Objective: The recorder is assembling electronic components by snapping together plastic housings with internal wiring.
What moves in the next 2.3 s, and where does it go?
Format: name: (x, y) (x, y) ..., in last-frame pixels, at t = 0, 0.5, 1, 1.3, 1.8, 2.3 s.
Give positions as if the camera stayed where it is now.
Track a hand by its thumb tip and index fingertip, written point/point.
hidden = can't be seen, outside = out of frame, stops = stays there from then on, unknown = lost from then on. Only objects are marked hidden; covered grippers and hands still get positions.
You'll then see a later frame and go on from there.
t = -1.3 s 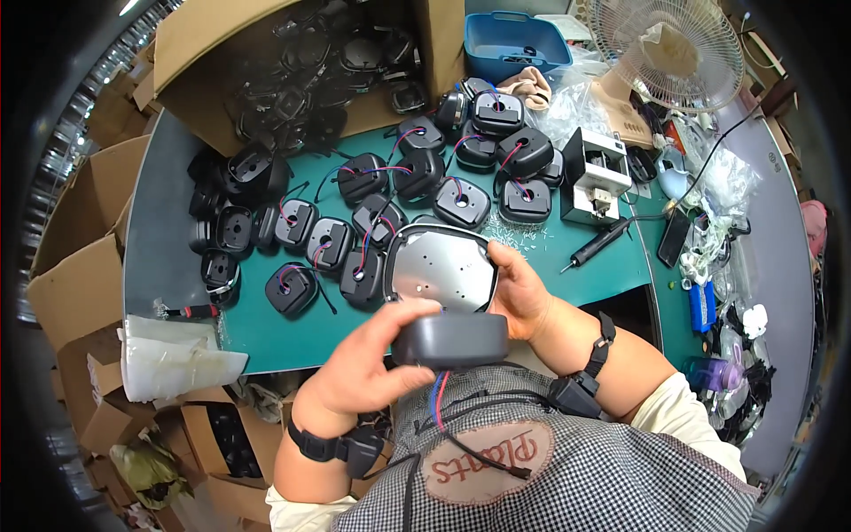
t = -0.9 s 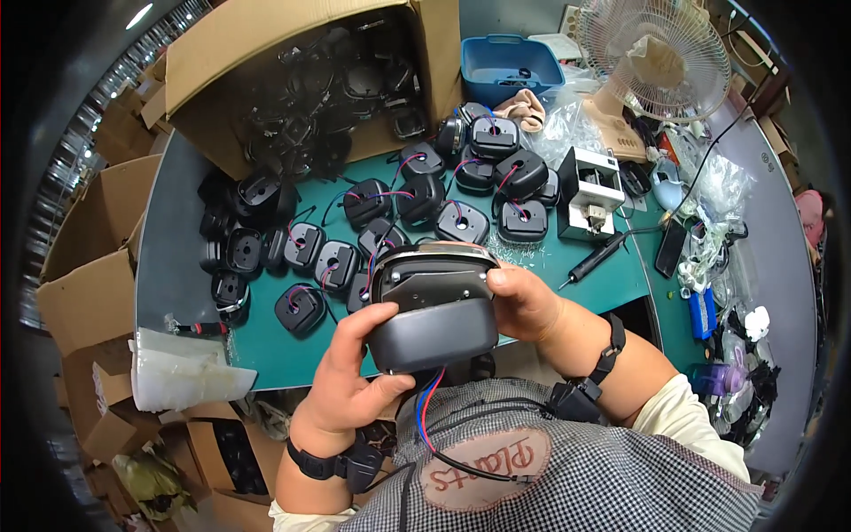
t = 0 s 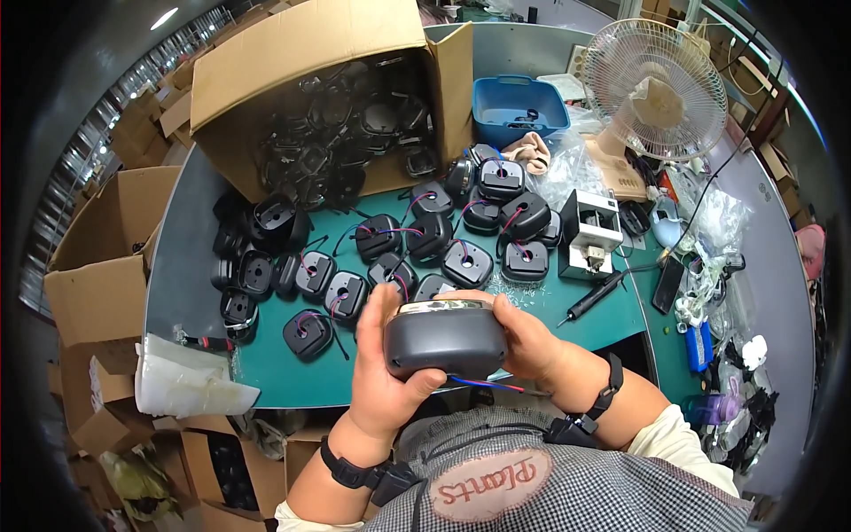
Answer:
black plastic housing with red and blue wires: (445, 344) (436, 343) (431, 347) (431, 355) (427, 342) (486, 252)
chrome-rimmed front cover with metal plate: (444, 307) (429, 309) (423, 312) (422, 321) (416, 310) hidden
left hand: (444, 383)/(387, 290) (451, 379)/(397, 306) (455, 388)/(381, 306) (455, 396)/(382, 316) (447, 379)/(381, 316) (374, 348)/(368, 328)
right hand: (498, 286)/(439, 300) (497, 311)/(456, 266) (448, 371)/(447, 280) (438, 390)/(444, 288) (431, 378)/(441, 286) (493, 239)/(501, 234)

